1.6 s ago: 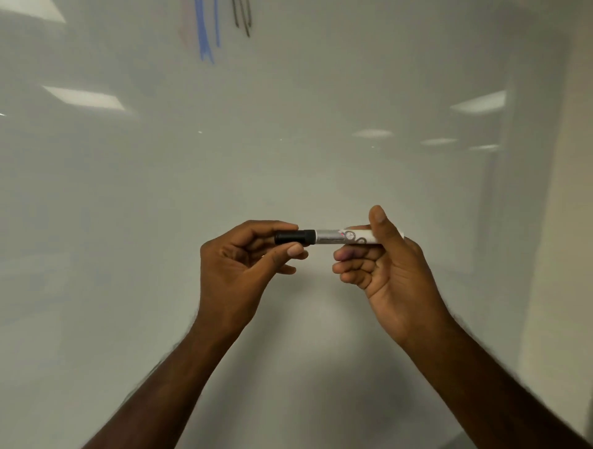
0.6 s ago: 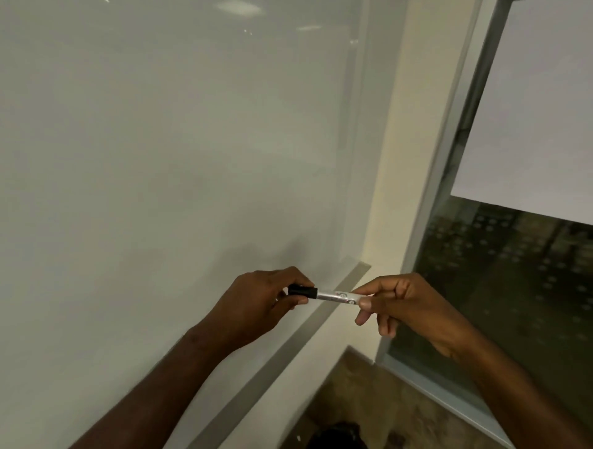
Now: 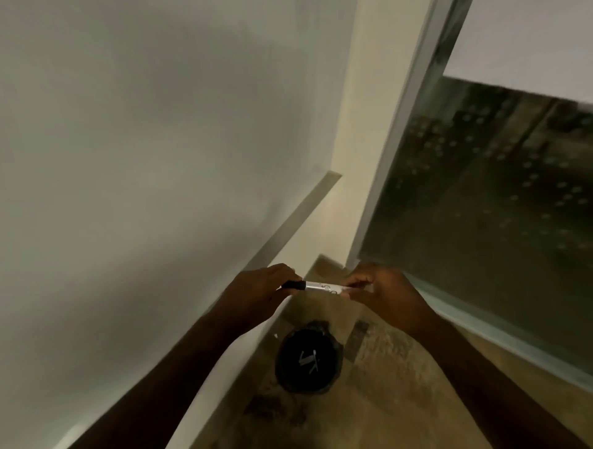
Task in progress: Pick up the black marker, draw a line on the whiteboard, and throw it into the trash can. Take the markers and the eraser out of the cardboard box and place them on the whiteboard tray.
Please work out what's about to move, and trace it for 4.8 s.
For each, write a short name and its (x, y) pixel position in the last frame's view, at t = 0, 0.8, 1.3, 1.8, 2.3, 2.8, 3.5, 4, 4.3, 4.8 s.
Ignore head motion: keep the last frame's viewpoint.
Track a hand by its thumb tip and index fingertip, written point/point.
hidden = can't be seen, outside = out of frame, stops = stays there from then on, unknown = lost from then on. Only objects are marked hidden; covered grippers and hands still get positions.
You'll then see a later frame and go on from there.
black-capped marker: (317, 287) (322, 320) hidden hidden hidden hidden hidden hidden hidden hidden
left hand: (297, 286)/(299, 281) (307, 317)/(306, 314) (288, 321)/(274, 299) (239, 379)/(218, 363) outside outside outside unknown
right hand: (342, 287)/(338, 288) (337, 322)/(335, 321) (334, 316)/(350, 294) (273, 354)/(291, 322) outside/(185, 400) outside outside unknown

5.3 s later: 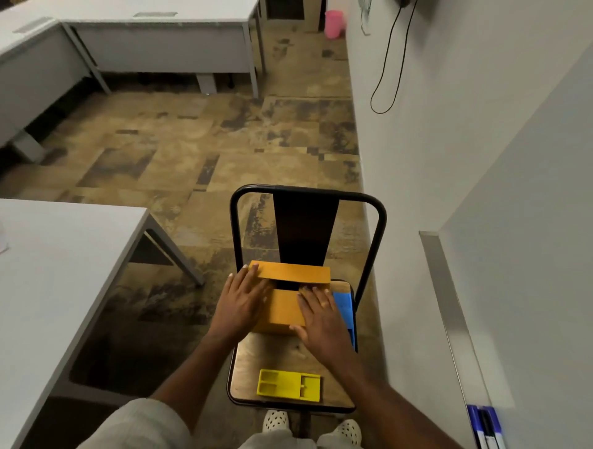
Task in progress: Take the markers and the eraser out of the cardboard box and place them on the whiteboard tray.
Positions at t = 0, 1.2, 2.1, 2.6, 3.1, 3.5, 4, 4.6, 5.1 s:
orange cardboard box: (287, 296) (298, 298) (289, 296) (288, 296) (290, 300) (291, 301) (290, 300) (300, 299) (300, 299)
blue-capped marker: hidden hidden hidden hidden hidden hidden hidden (268, 271) (314, 274)
bunch of blue-capped markers: hidden (250, 306) (250, 306) (250, 306) (288, 298) (283, 299) (265, 289) (189, 247) (188, 263)
left hand: (265, 298)/(266, 281) (267, 279)/(257, 259) (227, 294)/(226, 291) (295, 304)/(303, 292) (304, 315)/(309, 298) (306, 321)/(305, 313) (287, 308)/(293, 294) (268, 270)/(257, 270) (319, 266)/(297, 272)
right hand: (291, 328)/(300, 294) (290, 329)/(294, 330) (305, 297)/(319, 282) (307, 301)/(320, 283) (310, 302)/(322, 282) (305, 302)/(318, 283) (304, 287)/(317, 273) (298, 257)/(299, 239) (330, 273)/(331, 236)

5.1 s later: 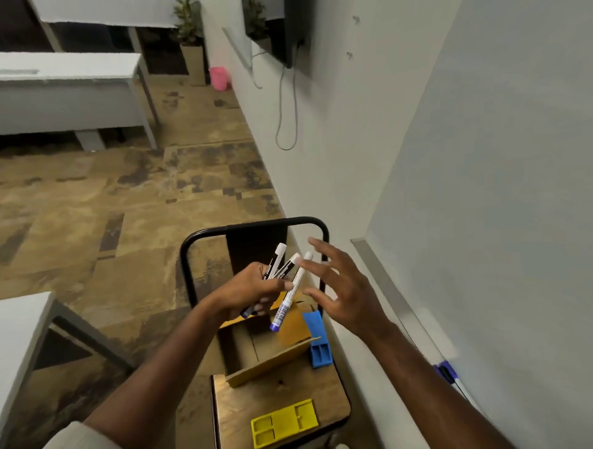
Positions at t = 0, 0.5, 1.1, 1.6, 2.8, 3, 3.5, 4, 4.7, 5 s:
blue-capped marker: (291, 293) (398, 327) outside outside hidden hidden outside outside stops
bunch of blue-capped markers: (273, 276) (428, 321) outside outside outside outside outside outside outside outside
left hand: (293, 285)/(277, 296) (418, 314)/(392, 316) outside outside outside outside outside outside outside outside
right hand: (306, 287)/(299, 255) (418, 321)/(410, 311) outside outside outside outside outside outside outside outside

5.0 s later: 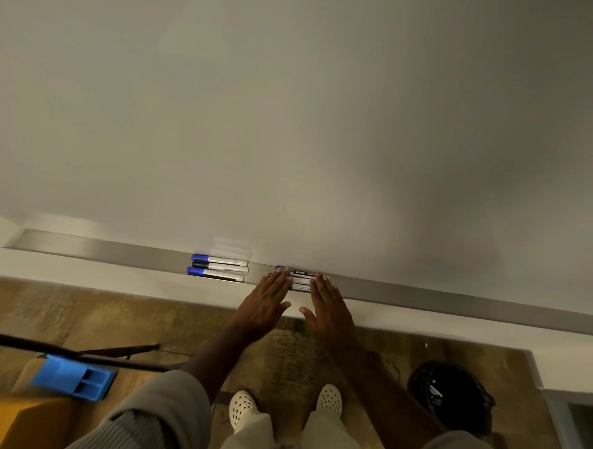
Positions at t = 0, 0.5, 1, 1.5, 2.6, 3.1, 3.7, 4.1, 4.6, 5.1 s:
yellow eraser: hidden hidden outside outside outside outside outside (160, 381) (273, 302) (385, 291)
left hand: (289, 299)/(289, 277) (289, 297)/(284, 270) (261, 296)/(243, 267) (182, 353)/(131, 337) outside outside outside (167, 406)/(138, 378) (276, 326)/(265, 297) (384, 311)/(382, 286)
right hand: (304, 300)/(315, 289) (306, 303)/(317, 280) (269, 296)/(278, 267) (205, 332)/(205, 287) outside/(69, 431) outside outside (173, 386)/(149, 364) (289, 318)/(283, 289) (402, 305)/(401, 286)

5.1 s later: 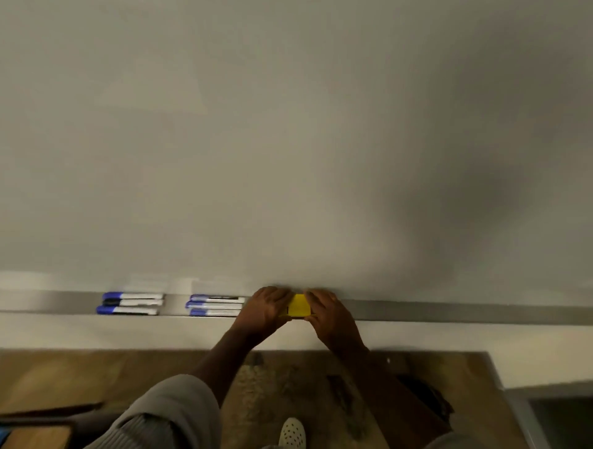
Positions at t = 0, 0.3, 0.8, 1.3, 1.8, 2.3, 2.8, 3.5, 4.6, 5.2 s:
yellow eraser: (298, 305) (326, 305) (320, 306) stops
blue eraser: (4, 435) (4, 435) (4, 435) (4, 435) (4, 435) (4, 435) (4, 435) (4, 435) (6, 345) (18, 299)
left hand: (289, 324)/(289, 300) (308, 328)/(314, 305) (312, 334)/(308, 310) (314, 336)/(311, 306) (277, 332)/(267, 306) (194, 339)/(176, 316) (71, 421)/(26, 410) outside outside outside
right hand: (307, 316)/(309, 298) (334, 316)/(338, 299) (332, 330)/(333, 304) (327, 323)/(335, 310) (287, 337)/(291, 312) (217, 343)/(220, 316) (106, 390)/(103, 357) outside (16, 367)/outside (49, 317)/(34, 301)

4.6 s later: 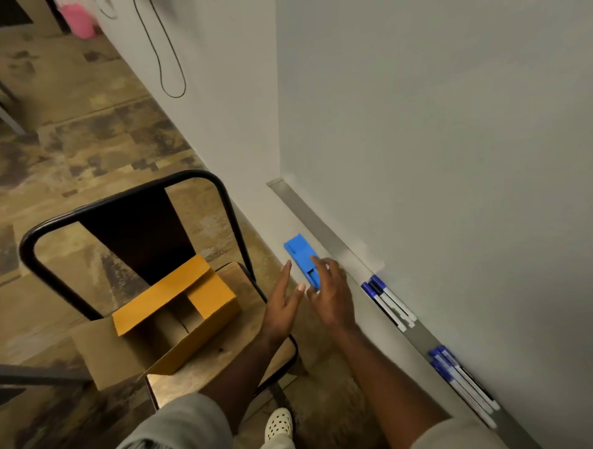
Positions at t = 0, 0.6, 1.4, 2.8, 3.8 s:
blue eraser: (305, 260) (326, 233) (331, 240) stops
left hand: (302, 282)/(289, 261) (334, 239)/(323, 230) (374, 283)/(362, 254) (440, 361)/(447, 331) (484, 446)/(473, 383)
right hand: (312, 288)/(313, 258) (336, 263)/(336, 244) (354, 286)/(363, 258) (479, 409)/(505, 407) outside

